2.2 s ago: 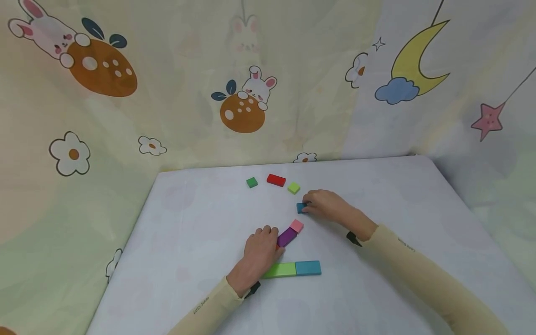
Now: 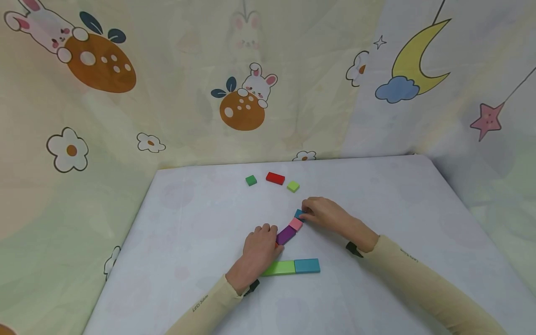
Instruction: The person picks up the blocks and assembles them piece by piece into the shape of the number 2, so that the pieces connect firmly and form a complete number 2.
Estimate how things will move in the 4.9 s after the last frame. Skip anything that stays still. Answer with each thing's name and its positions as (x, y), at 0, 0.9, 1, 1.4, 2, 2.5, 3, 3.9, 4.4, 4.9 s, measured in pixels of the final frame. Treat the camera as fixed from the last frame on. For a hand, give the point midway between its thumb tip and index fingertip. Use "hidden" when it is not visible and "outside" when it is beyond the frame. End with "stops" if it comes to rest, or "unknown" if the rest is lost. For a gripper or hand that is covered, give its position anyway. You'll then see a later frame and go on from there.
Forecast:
right hand: (305, 219) (304, 215) (304, 212) (302, 207) (302, 216) (301, 217) (301, 212) (295, 188) (294, 187) (297, 194)

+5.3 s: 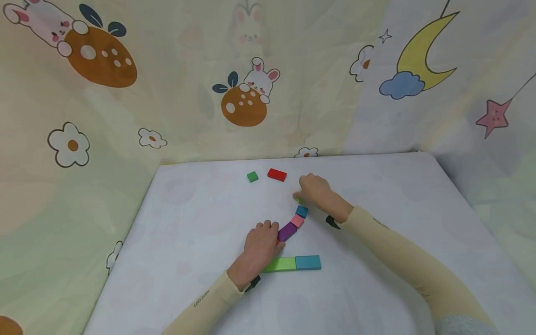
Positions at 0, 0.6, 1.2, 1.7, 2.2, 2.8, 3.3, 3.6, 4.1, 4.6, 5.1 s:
right hand: (301, 194) (301, 196) (300, 198) (300, 198) (301, 191) (293, 182) (281, 176) (278, 176) (278, 177) (282, 182) (291, 190)

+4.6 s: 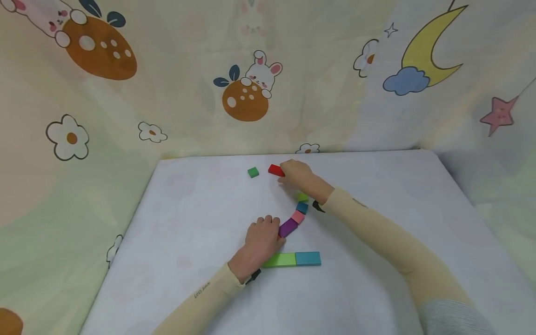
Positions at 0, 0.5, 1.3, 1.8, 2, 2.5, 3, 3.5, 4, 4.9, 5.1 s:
red rectangular block: (277, 170) (278, 170) (278, 170) (278, 171) (279, 171) (280, 171) (285, 176) (291, 182) (295, 187) stops
left hand: (282, 235) (282, 229) (273, 176) (279, 170) (281, 171) (281, 173) (285, 177) (294, 183) (298, 188) stops
right hand: (283, 178) (292, 186) (304, 205) (303, 207) stops

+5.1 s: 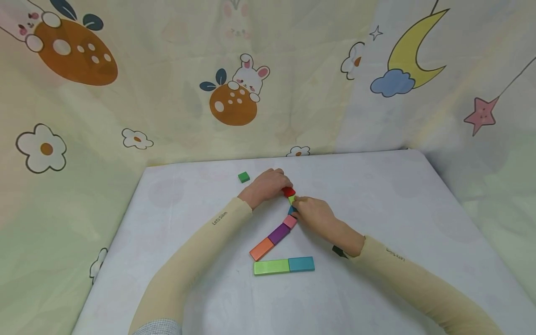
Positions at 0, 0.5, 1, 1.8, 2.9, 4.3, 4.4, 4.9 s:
small dark green square block: (244, 177) (244, 177) (244, 177) hidden (244, 176) (265, 182) (266, 181) (269, 183)
left hand: (291, 191) (291, 191) (290, 191) (274, 181) (244, 179) (266, 184) (268, 185) (271, 185)

